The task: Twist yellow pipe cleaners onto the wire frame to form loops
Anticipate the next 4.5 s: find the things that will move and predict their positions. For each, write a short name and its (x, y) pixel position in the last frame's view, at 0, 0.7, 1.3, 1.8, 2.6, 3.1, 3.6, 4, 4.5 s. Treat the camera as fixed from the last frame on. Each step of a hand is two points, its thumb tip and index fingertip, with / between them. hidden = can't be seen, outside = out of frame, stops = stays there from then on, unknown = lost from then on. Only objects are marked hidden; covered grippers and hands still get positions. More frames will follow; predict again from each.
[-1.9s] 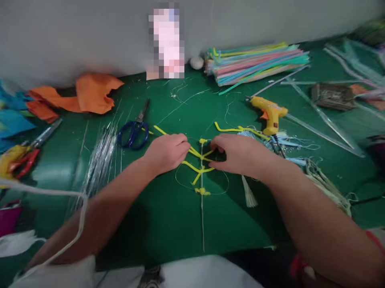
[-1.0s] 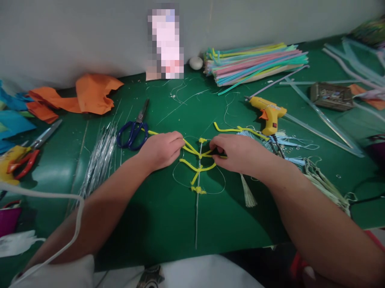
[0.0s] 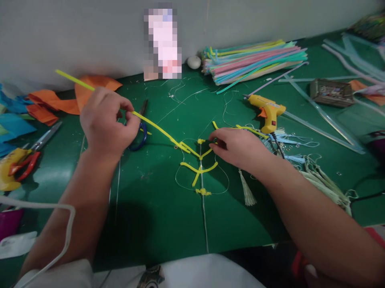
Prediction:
long yellow pipe cleaner: (132, 113) (129, 108) (155, 133) (163, 140) (149, 134) (162, 143) (165, 144) (163, 153) (164, 154)
left hand: (126, 115)/(130, 112) (120, 109)/(123, 106) (158, 125)/(163, 122) (181, 138)/(186, 139) (186, 145)/(186, 145) (185, 145)/(188, 147) (190, 147)/(192, 147) (191, 153)/(193, 152) (190, 152)/(192, 151)
right hand: (214, 144)/(212, 143) (198, 153)/(196, 139) (209, 143)/(199, 146) (213, 138)/(205, 136) (204, 139)/(200, 140) (210, 137)/(200, 136) (209, 136)/(201, 134) (208, 140)/(200, 141) (216, 147)/(211, 150)

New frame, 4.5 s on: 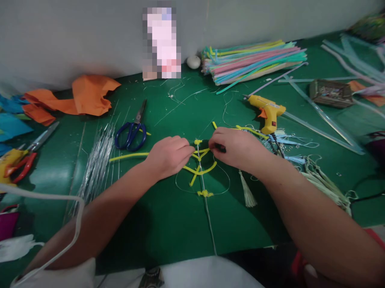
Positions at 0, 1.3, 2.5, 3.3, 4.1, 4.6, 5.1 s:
long yellow pipe cleaner: (164, 155) (168, 145) (177, 153) (177, 152) (175, 150) (177, 152) (178, 151)
left hand: (190, 153)/(192, 152) (177, 147)/(179, 148) (187, 153)/(190, 155) (188, 154)/(191, 156) (186, 154)/(191, 156) (186, 155)/(197, 159) (186, 156)/(197, 160)
right hand: (215, 148)/(211, 151) (211, 148)/(208, 144) (217, 151)/(206, 145) (216, 153)/(207, 147) (217, 154)/(207, 148) (217, 153)/(206, 147) (217, 146)/(210, 144)

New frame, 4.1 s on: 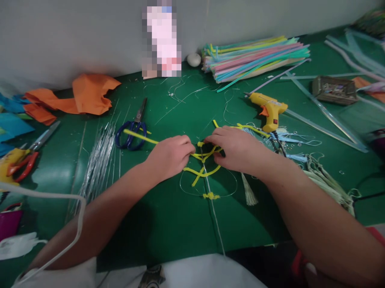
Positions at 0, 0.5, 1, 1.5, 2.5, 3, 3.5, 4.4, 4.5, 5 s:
long yellow pipe cleaner: (176, 149) (178, 151) (179, 149) (181, 157) (180, 155) (181, 157) (189, 157) (192, 157) stops
right hand: (218, 152)/(207, 146) (218, 152)/(207, 146) (218, 144)/(210, 143) (219, 141)/(214, 139) (221, 134)/(226, 127) (214, 142)/(211, 132) (213, 136)/(208, 140) (212, 140)/(208, 141) (215, 137)/(212, 142) (211, 154)/(202, 151)

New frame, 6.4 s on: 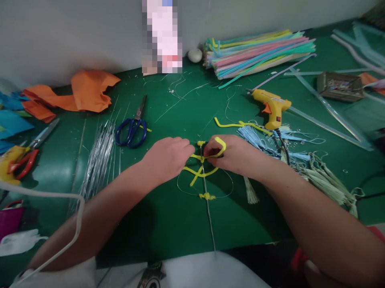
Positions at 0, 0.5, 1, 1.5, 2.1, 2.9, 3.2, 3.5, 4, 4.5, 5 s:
long yellow pipe cleaner: (195, 157) (195, 157) (195, 157) (194, 157) (192, 155) (193, 154) (192, 154) (195, 156) (201, 157) (195, 151) (201, 147)
wire frame with yellow ribs: (203, 176) (204, 176) (205, 177) (206, 177) (207, 177) (207, 177) (206, 176) (206, 176) (205, 175) (197, 171) (200, 176)
left hand: (182, 156)/(184, 159) (183, 156)/(185, 159) (183, 154)/(186, 155) (179, 152)/(185, 154) (174, 145)/(175, 147) (176, 144)/(175, 148) (156, 141)/(157, 139) (159, 143)/(158, 144) (181, 143)/(180, 141) (200, 133)/(198, 131) (206, 146)/(210, 138)
right hand: (212, 158)/(208, 160) (212, 159)/(207, 161) (213, 159)/(208, 159) (210, 159)/(207, 160) (211, 158)/(208, 160) (211, 158)/(208, 160) (210, 157)/(208, 159) (209, 158)/(207, 159) (203, 153)/(202, 150) (204, 146)/(192, 140) (202, 143)/(193, 146)

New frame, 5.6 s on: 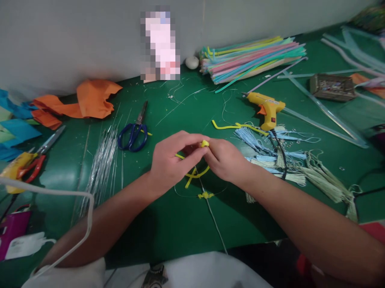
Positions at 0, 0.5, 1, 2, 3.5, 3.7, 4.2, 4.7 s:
long yellow pipe cleaner: (202, 150) (201, 150) (195, 156) (198, 157) (189, 156) stops
wire frame with yellow ribs: (200, 177) (204, 180) (201, 180) (195, 181) stops
left hand: (204, 150)/(210, 144) (197, 140)/(197, 143) (185, 130)/(185, 135) (197, 149)/(195, 155) (181, 134)/(187, 137) (183, 135)/(189, 136) (179, 132)/(185, 135) (184, 138)/(190, 140)
right hand: (198, 146)/(194, 154) (192, 159)/(191, 150) (197, 163)/(195, 155) (188, 165)/(189, 163) (189, 165)/(192, 165) (189, 164)/(190, 164) (190, 163)/(196, 165) (190, 163)/(194, 167)

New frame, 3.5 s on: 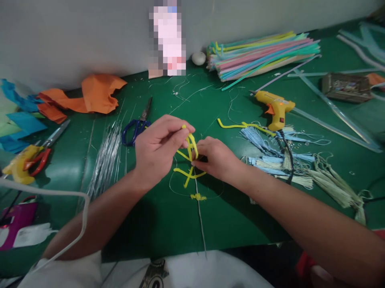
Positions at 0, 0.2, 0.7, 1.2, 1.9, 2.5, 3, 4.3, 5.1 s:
left hand: (188, 131)/(194, 135) (190, 132)/(196, 134) (186, 129)/(192, 132) (191, 135)/(197, 137) (192, 137)/(199, 140) (192, 136)/(198, 140) (194, 139)/(202, 145) (196, 138)/(194, 129) (199, 160)/(196, 159)
right hand: (193, 163)/(195, 163) (193, 163)/(193, 162) (194, 161)/(200, 163) (194, 161)/(197, 165) (193, 159)/(195, 164) (193, 160)/(196, 165) (198, 161)/(195, 165) (196, 160)/(191, 162) (200, 159)/(196, 158)

